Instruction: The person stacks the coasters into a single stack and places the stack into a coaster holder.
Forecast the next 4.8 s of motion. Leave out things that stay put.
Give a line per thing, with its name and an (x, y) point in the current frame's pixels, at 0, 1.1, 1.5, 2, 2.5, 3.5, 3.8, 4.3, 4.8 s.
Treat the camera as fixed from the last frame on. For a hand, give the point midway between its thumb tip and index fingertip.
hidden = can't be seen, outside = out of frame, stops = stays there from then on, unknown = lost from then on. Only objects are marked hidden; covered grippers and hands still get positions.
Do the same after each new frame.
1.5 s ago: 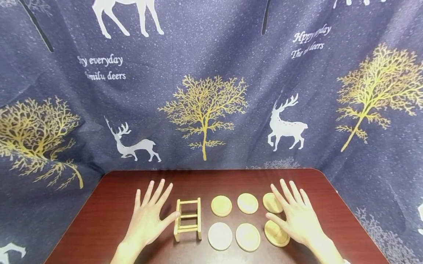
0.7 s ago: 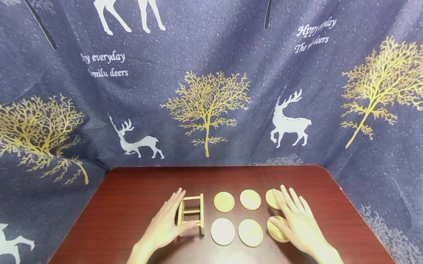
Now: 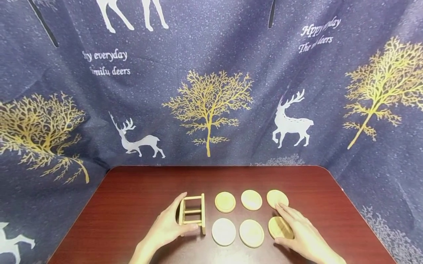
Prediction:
round wooden coaster: (281, 230) (281, 229) (281, 229) (281, 230) (281, 230) (274, 230) (272, 230) (267, 231) (266, 230)
right hand: (274, 223) (275, 230) (276, 230) (276, 230) (275, 230) (268, 230) (265, 231) (261, 232) (260, 231)

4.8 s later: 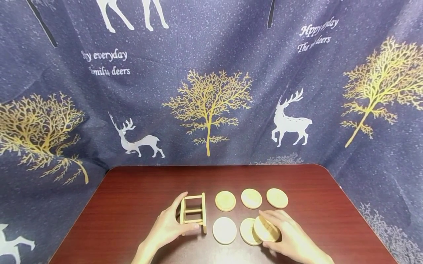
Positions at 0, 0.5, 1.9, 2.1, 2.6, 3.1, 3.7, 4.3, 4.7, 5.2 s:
round wooden coaster: (266, 228) (265, 228) (258, 229) (257, 230) (254, 230) stops
right hand: (260, 229) (258, 228) (252, 231) (251, 231) (248, 231) stops

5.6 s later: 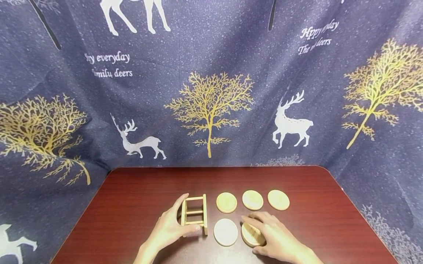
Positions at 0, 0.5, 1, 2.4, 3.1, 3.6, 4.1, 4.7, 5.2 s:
right hand: (247, 235) (242, 234) (236, 233) (222, 235) (220, 234) (220, 235) (221, 236) stops

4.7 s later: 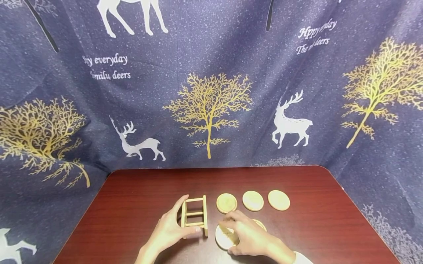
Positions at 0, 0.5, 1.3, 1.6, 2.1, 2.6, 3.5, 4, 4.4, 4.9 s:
round wooden coaster: (227, 235) (228, 233) (232, 230) (234, 228) (239, 227) (245, 227) (253, 228) (255, 229) stops
right hand: (223, 239) (225, 237) (229, 232) (230, 232) (235, 230) (240, 228) (248, 230) (251, 231) stops

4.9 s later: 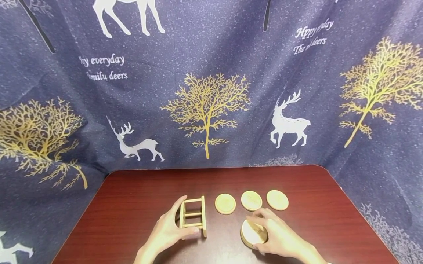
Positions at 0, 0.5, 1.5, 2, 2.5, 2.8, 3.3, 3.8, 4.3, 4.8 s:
right hand: (250, 233) (250, 234) (251, 225) (257, 213) (260, 208) (262, 204) (265, 201) (267, 200) (269, 199) (271, 198)

